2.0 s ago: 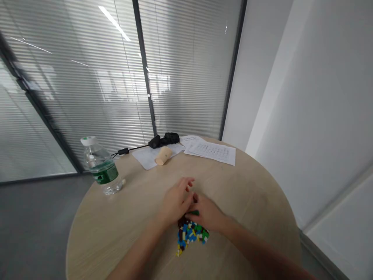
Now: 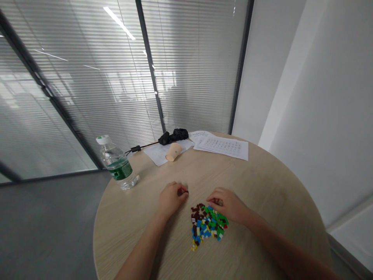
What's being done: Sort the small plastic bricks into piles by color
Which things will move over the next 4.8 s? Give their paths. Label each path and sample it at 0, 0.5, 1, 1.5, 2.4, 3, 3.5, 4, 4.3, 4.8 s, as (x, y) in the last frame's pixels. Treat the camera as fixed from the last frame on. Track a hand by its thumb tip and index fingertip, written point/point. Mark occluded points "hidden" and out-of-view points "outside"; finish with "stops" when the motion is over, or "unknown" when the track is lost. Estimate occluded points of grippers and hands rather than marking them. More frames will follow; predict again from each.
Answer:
left hand: (185, 193)/(186, 192) (192, 196)/(193, 192) (199, 206)/(201, 208) (197, 207)/(199, 209) (195, 206)/(198, 208) (196, 206)/(198, 208) (196, 205)/(197, 206) (183, 196)/(183, 196) (185, 195)/(185, 190) (183, 194)/(185, 196)
right hand: (209, 204)/(207, 205) (203, 204)/(199, 205) (204, 208)/(202, 209) (204, 210)/(202, 209) (206, 210)/(205, 210) (208, 210)/(205, 211) (207, 205)/(206, 207) (211, 201)/(210, 203) (213, 199)/(212, 201) (205, 210)/(200, 209)

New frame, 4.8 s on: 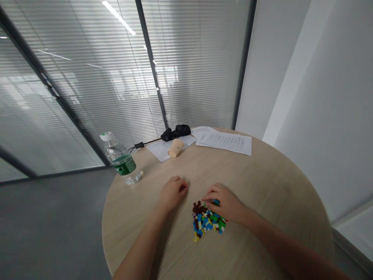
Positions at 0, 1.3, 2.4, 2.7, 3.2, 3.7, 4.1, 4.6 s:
left hand: (185, 189)/(186, 191) (205, 200)/(204, 200) (193, 186)/(193, 185) (195, 188)/(197, 188) (198, 193)/(201, 192) (186, 189)/(190, 190) (190, 188)/(192, 189) (205, 197)/(207, 197)
right hand: (206, 204)/(202, 203) (208, 198)/(207, 197) (212, 193)/(209, 193) (219, 192)/(215, 192) (216, 201)/(212, 203) (217, 205)/(211, 204) (218, 205)/(213, 206) (212, 196)/(210, 196)

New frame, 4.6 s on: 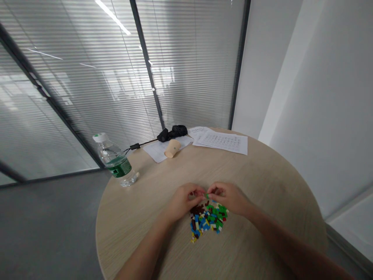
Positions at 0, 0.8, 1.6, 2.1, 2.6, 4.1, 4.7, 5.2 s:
green plastic brick: (207, 196) (208, 197) (207, 195) (207, 195) hidden (194, 189) hidden hidden
left hand: (203, 197)/(204, 197) (193, 187)/(193, 185) (194, 190)/(195, 188) (207, 199)/(207, 198) (196, 192)/(198, 191) (199, 191)/(200, 191) (206, 195)/(206, 195) (203, 194)/(204, 195)
right hand: (210, 196)/(208, 196) (210, 189)/(209, 189) (210, 199)/(206, 198) (208, 196)/(205, 190) (210, 191)/(204, 186) (207, 203)/(206, 205) (209, 192)/(207, 187) (209, 190)/(207, 188)

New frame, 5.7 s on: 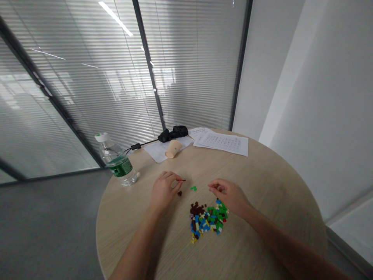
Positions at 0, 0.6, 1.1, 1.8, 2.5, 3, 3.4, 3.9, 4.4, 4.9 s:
brown plastic brick: (184, 180) (177, 190) (178, 192) hidden hidden hidden hidden hidden hidden hidden
brown plastic brick: hidden hidden hidden hidden (208, 196) (207, 196) (182, 185) (179, 191) stops
left hand: (181, 181)/(182, 183) (174, 191)/(174, 193) (175, 188)/(175, 193) (188, 190)/(191, 192) (207, 199)/(206, 197) (205, 197)/(208, 199) (180, 185)/(181, 186) (176, 192)/(177, 193) (178, 189)/(178, 189) (169, 196)/(173, 190)
right hand: (211, 189)/(209, 189) (212, 189)/(209, 189) (212, 191)/(208, 192) (217, 199)/(216, 202) (208, 196)/(208, 197) (208, 195)/(207, 188) (213, 188)/(210, 183) (213, 189)/(211, 184) (211, 196)/(208, 196) (204, 204)/(201, 205)

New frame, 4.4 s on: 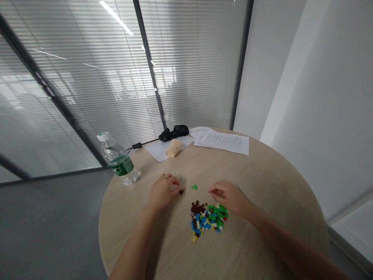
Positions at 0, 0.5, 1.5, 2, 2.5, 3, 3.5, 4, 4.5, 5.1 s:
brown plastic brick: hidden hidden (204, 202) (205, 199) (182, 190) (182, 190) hidden hidden hidden hidden
left hand: (179, 188)/(179, 188) (170, 194)/(174, 189) (193, 194)/(196, 195) (201, 200)/(202, 202) (179, 188)/(179, 189) (177, 191)/(178, 191) (188, 185)/(189, 186) (196, 192)/(202, 186) (195, 190)/(200, 185) (205, 195)/(207, 195)
right hand: (212, 195)/(208, 195) (205, 202)/(202, 204) (206, 204)/(204, 204) (206, 200)/(205, 201) (209, 195)/(206, 195) (211, 193)/(208, 194) (219, 198)/(215, 199) (220, 201)/(213, 202) (217, 202)/(216, 205) (212, 196)/(211, 194)

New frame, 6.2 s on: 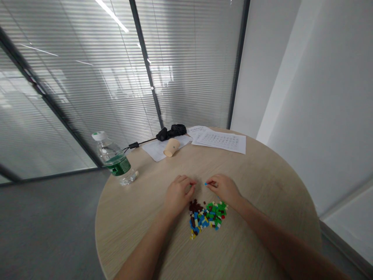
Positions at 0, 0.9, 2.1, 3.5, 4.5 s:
left hand: (193, 187)/(196, 186) (179, 187)/(181, 183) (204, 197)/(204, 198) (175, 189)/(177, 191) (182, 190)/(185, 191)
right hand: (207, 185)/(206, 185) (211, 187)/(208, 187) (204, 196)/(205, 198) (221, 194)/(217, 195) (217, 200)/(214, 200)

